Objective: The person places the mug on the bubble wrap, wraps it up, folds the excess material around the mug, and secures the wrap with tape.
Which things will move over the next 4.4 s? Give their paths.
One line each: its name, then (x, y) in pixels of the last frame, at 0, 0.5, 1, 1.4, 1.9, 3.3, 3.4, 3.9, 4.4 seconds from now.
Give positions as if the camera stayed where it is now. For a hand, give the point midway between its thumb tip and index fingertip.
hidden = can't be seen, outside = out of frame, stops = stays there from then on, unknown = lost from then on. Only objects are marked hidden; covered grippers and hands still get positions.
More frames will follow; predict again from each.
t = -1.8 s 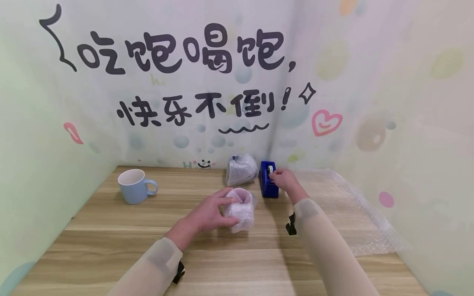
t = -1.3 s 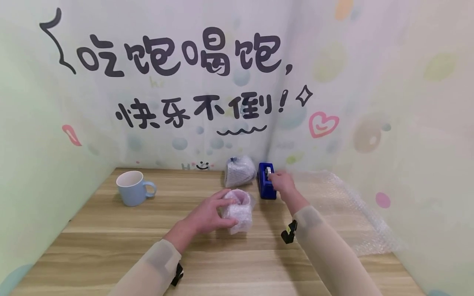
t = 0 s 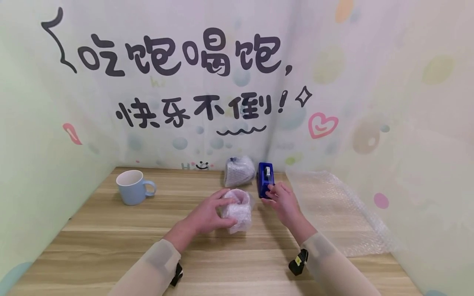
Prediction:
strip of clear tape: (269, 185) (270, 187) (270, 210) (269, 224) hidden (267, 209) (268, 212) (267, 206) (260, 200)
right hand: (273, 190) (276, 195) (269, 212) (270, 225) unknown

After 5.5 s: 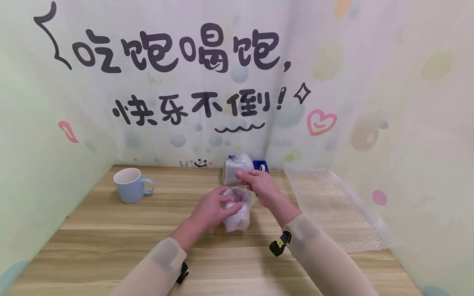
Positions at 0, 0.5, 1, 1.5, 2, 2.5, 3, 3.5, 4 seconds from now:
strip of clear tape: (240, 187) (240, 194) (240, 197) (242, 194) (240, 201) stops
right hand: (236, 176) (237, 180) (237, 185) (241, 181) (237, 192) (237, 192) (237, 192) (237, 192) (242, 191)

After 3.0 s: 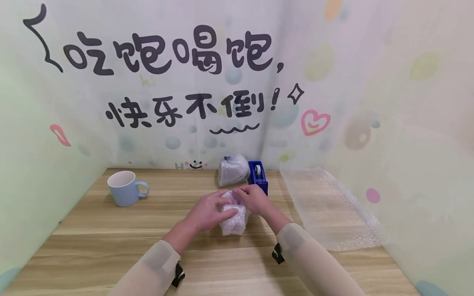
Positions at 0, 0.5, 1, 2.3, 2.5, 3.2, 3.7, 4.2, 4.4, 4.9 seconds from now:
pink bubble-wrapped mug: (234, 213) (234, 213) (234, 213) (215, 211) (206, 203) (198, 176) (202, 170) stops
left hand: (235, 207) (233, 210) (232, 201) (205, 208) (196, 200) (187, 179) (194, 175) (199, 179) (202, 189) (197, 204)
right hand: (233, 193) (233, 193) (237, 191) (231, 209) (222, 200) (210, 179) (210, 179) (221, 183) (242, 184) (300, 203)

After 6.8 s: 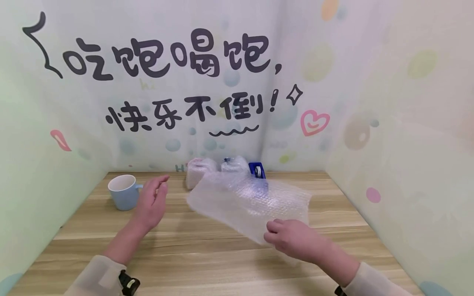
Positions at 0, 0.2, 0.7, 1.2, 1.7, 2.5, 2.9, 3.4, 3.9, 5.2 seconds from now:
light blue mug: (124, 192) (124, 192) (124, 192) (124, 192) (124, 192) (124, 192) (126, 194) (178, 182) (227, 203) (231, 213)
clear bubble wrap sheet: (250, 206) (234, 225) (224, 239) stops
left hand: (171, 182) (183, 198) (185, 241) (184, 242) (168, 196) (124, 186) (126, 188) (177, 177) (226, 199) (230, 209)
right hand: (273, 239) (269, 250) (262, 239) stops

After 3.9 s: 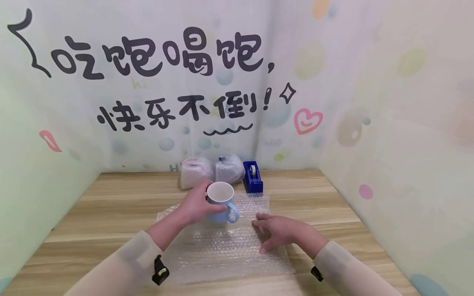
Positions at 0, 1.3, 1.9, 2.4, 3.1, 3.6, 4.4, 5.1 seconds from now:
light blue mug: (221, 202) (225, 212) stops
clear bubble wrap sheet: (217, 239) (217, 239) (219, 240) (218, 240) (216, 240) (211, 242) (220, 241) (231, 241)
left hand: (221, 198) (225, 208) (225, 207) (225, 207) (221, 204) (169, 204) (203, 195) (218, 209)
right hand: (256, 236) (266, 203) (254, 197) (233, 200) (233, 205) stops

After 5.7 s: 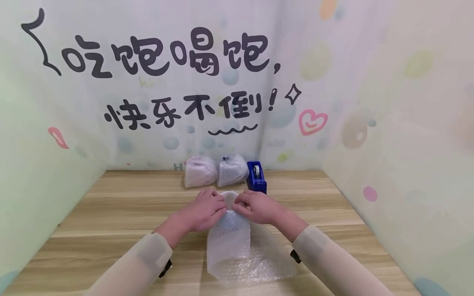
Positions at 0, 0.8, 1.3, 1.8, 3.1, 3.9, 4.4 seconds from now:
clear bubble wrap sheet: (241, 240) (245, 238) (244, 237) (237, 230) (228, 211) (234, 213) (234, 213)
left hand: (224, 211) (224, 212) (225, 212) (223, 214) (221, 192) (223, 211) (225, 211)
right hand: (234, 207) (234, 204) (235, 211) (235, 256) (227, 201) (225, 216) (223, 216)

